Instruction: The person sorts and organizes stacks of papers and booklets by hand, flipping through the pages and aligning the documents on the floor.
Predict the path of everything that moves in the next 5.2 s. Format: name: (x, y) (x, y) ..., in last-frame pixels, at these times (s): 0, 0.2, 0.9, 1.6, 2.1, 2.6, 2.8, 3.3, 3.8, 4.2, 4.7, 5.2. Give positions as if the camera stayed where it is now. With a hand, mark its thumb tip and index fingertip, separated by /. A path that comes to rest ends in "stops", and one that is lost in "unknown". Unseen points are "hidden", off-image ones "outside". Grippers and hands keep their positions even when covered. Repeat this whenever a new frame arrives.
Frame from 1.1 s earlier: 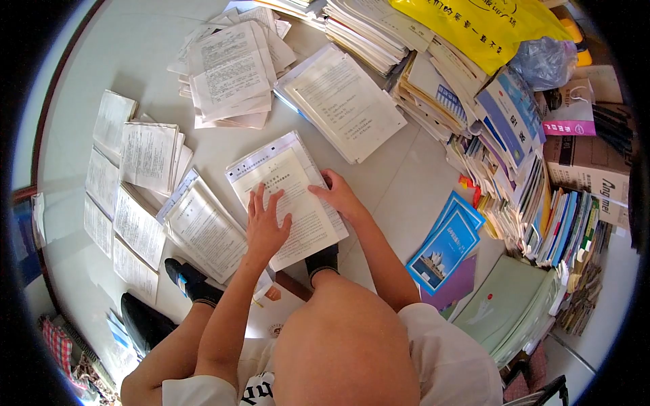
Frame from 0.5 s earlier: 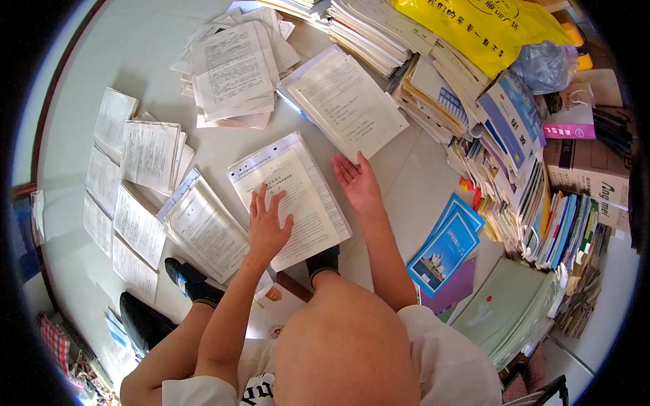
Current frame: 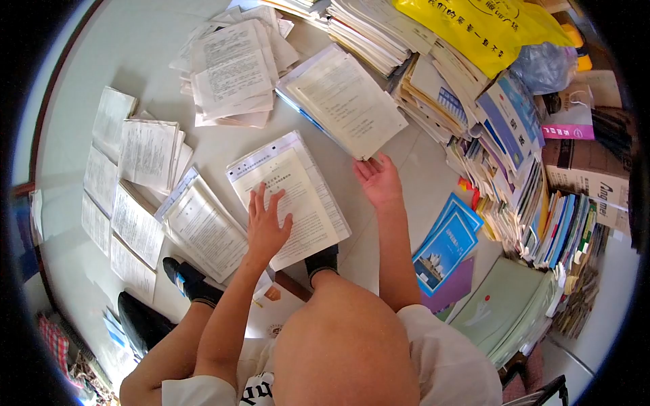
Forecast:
paper stack with titled exam sheet on top: (289, 199) (289, 199) (289, 199) (289, 199) (289, 199) (289, 199) (289, 199) (289, 199) (295, 199) (288, 196) (299, 185) (317, 192)
paper stack with sparsely printed cream top sheet: (345, 101) (345, 101) (344, 93) (335, 131) (330, 119) (424, 197) (421, 197) (410, 171) (411, 175) (403, 193) (360, 189) hidden
right hand: (382, 152)/(370, 154) (384, 154)/(367, 161) (382, 119)/(385, 120) (354, 174)/(364, 162) (390, 178)/(396, 160) (422, 202)/(435, 191) (414, 203)/(424, 192) (420, 195)/(426, 189) (427, 193)/(431, 185) (424, 203)/(425, 193) (356, 191)/(353, 183) (356, 175)/(342, 177)

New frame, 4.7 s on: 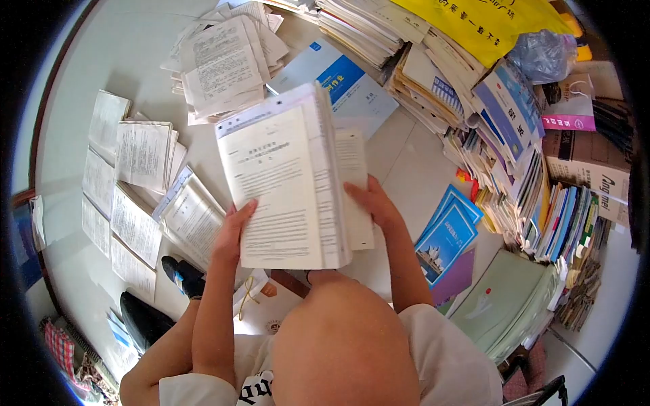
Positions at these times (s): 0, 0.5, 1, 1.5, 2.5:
paper stack with titled exam sheet on top: (282, 183) (305, 187) (305, 188) (257, 152) (258, 155)
left hand: (253, 202)/(255, 196) (282, 204)/(281, 195) (287, 203)/(277, 187) (256, 175)/(238, 161) (246, 177)/(233, 150)
right hand: (349, 185)/(346, 177) (349, 168)/(335, 171) (328, 184)/(330, 174) (301, 172)/(309, 151) (292, 173)/(299, 141)

